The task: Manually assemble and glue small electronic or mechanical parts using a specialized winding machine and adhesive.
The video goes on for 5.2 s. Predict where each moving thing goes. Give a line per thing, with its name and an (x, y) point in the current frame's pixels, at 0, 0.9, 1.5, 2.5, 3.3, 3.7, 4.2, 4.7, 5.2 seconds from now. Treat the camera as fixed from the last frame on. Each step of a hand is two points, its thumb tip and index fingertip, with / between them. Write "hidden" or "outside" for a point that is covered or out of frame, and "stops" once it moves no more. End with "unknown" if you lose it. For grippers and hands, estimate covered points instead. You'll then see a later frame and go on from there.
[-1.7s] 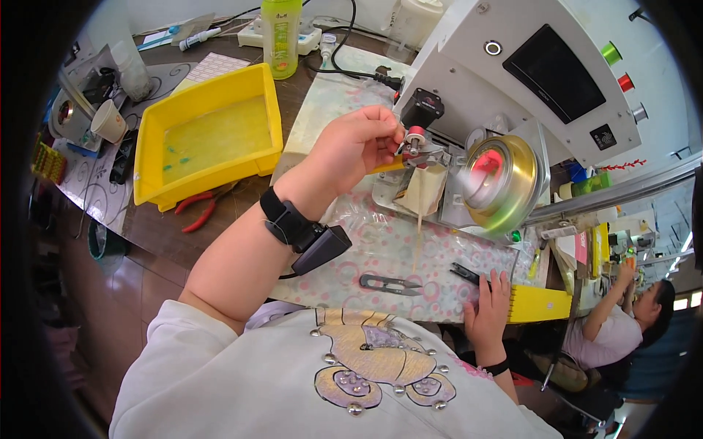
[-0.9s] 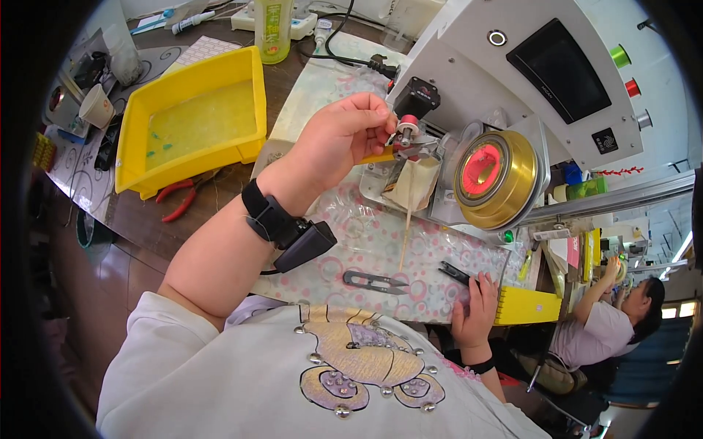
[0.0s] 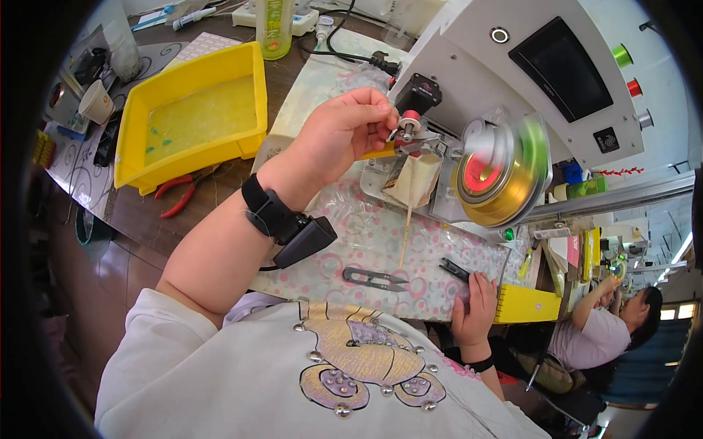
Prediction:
right hand: (459, 299)/(473, 276) (458, 301)/(473, 276) (460, 301)/(474, 276) (452, 297)/(470, 274) (467, 277)/(479, 260) (493, 272)/(502, 256) (532, 259)/(533, 252) (514, 265)/(519, 257) (489, 243)/(498, 237)

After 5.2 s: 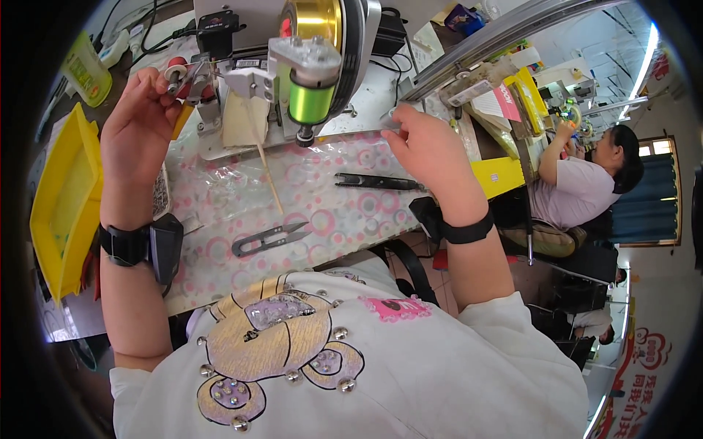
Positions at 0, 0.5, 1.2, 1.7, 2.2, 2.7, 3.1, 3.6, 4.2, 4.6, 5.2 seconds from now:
black tweezer-like tool: (377, 181) (377, 181) (377, 181) (377, 181) (377, 181) (356, 182) (369, 176) (509, 133) outside outside outside
left hand: (142, 83)/(149, 80) (141, 84)/(150, 82) (150, 81)/(154, 87) (144, 84)/(146, 77) (172, 91)/(183, 69) (173, 92)/(177, 84) (167, 94)/(169, 91) (218, 122)/(224, 106) (231, 144)/(235, 121) stops
right hand: (389, 135)/(399, 123) (367, 138)/(379, 131) (378, 147)/(387, 140) (424, 399)/(404, 425) (503, 384)/(492, 412) (388, 192)/(372, 177) (390, 189)/(383, 174) (557, 128)/(538, 111) outside (296, 14)/outside (265, 36)/outside

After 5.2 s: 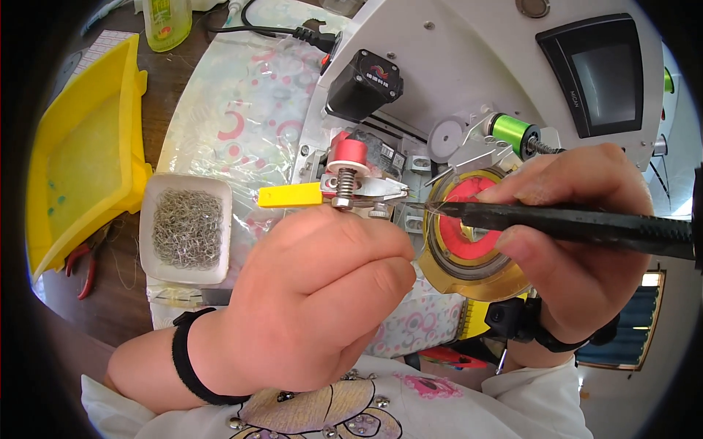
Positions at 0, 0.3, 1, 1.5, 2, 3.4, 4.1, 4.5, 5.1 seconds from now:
black tweezer-like tool: (571, 224) (555, 217) (563, 210) (573, 205) (432, 331) (459, 318) stops
small thread-wrapped metal hook: (412, 202) (412, 202) (412, 202) (412, 202) hidden hidden hidden (386, 137) (375, 196)
left hand: (371, 283)/(401, 278) (369, 284)/(399, 280) (369, 283)/(402, 280) (374, 293)/(409, 289) (378, 329)/(404, 321) (313, 199)/(299, 164) (323, 171)/(310, 137) (384, 153)/(384, 135) (374, 226)/(382, 219)
right hand: (508, 240)/(545, 192) (498, 243)/(539, 193) (490, 233)/(532, 182) (481, 237)/(501, 196) (448, 336)/(446, 326) (405, 159)/(391, 166) (413, 156)/(394, 158) (414, 151)/(392, 151) (413, 255)/(392, 263)

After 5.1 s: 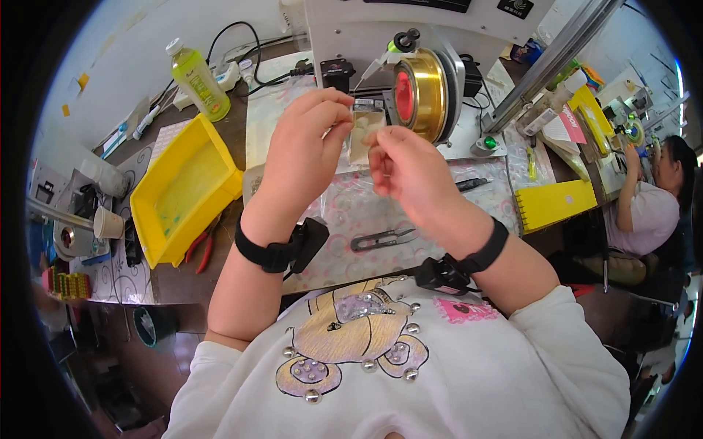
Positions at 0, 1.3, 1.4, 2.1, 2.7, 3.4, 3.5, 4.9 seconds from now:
white glue bottle with blue tip: hidden (679, 136) (680, 141) (453, 88) (437, 90) (540, 93) (638, 117) hidden
small thread-wrapped metal hook: (355, 122) hidden hidden (360, 132) (364, 130) (369, 128) (364, 137) hidden
left hand: (347, 127)/(346, 121) (315, 134)/(321, 136) (319, 134)/(326, 134) (334, 133)/(338, 132) (338, 136)/(342, 131) (341, 135)/(347, 129) (340, 138)/(346, 131) (328, 133)/(333, 135)

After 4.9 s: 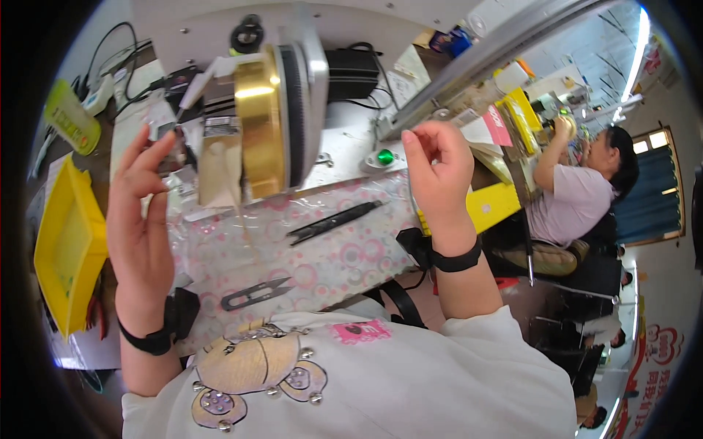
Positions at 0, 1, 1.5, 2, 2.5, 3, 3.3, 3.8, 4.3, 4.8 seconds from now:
black tweezer-like tool: (335, 222) (331, 222) (376, 200) (310, 223) (206, 212) (287, 253) (301, 287) (303, 277) (271, 312) (222, 274)
small thread-wrapped metal hook: hidden (182, 184) (182, 184) (185, 184) (187, 181) (177, 183) (183, 159) hidden hidden hidden
left hand: (158, 185)/(162, 188) (169, 188)/(165, 186) (166, 188)/(163, 187) (167, 189)/(165, 189) (168, 191)/(163, 190) (162, 188)/(160, 184) (178, 175)/(172, 170) (187, 160)/(185, 153) (172, 150)/(184, 150) (177, 131)/(188, 131)
right hand: (403, 139)/(415, 136) (356, 220)/(347, 208) (380, 213)/(378, 195) (350, 274)/(343, 212) (258, 246)/(210, 214) (333, 292)/(321, 232) (291, 280)/(278, 254) (272, 265)/(260, 243) (289, 307)/(288, 336) (235, 246)/(194, 259)

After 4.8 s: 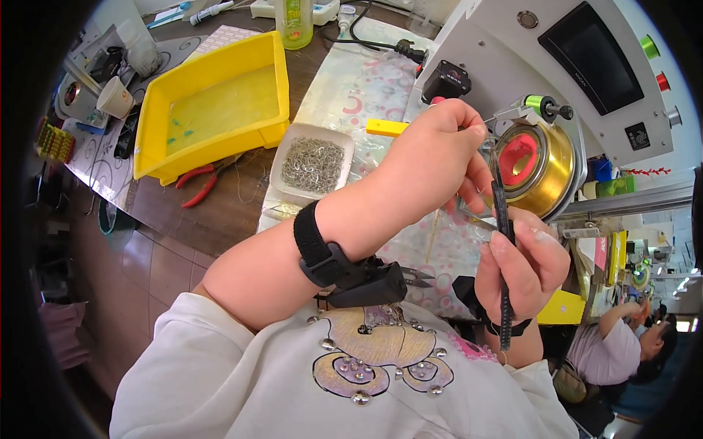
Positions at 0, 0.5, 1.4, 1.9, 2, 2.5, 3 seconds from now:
black tweezer-like tool: (504, 255) (498, 254) (497, 243) (607, 285) (613, 289) (595, 223) (567, 199)
left hand: (484, 132)/(485, 137) (490, 131)/(490, 140) (489, 129)/(488, 131) (473, 142)/(470, 143) (463, 147)/(461, 143) (442, 160)/(450, 155) (438, 163)/(448, 155)
right hand: (482, 239)/(492, 234) (476, 246)/(482, 240) (477, 232)/(482, 235) (594, 280)/(614, 268) (600, 286)/(617, 270) (591, 253)/(609, 225) (541, 226)/(556, 190)

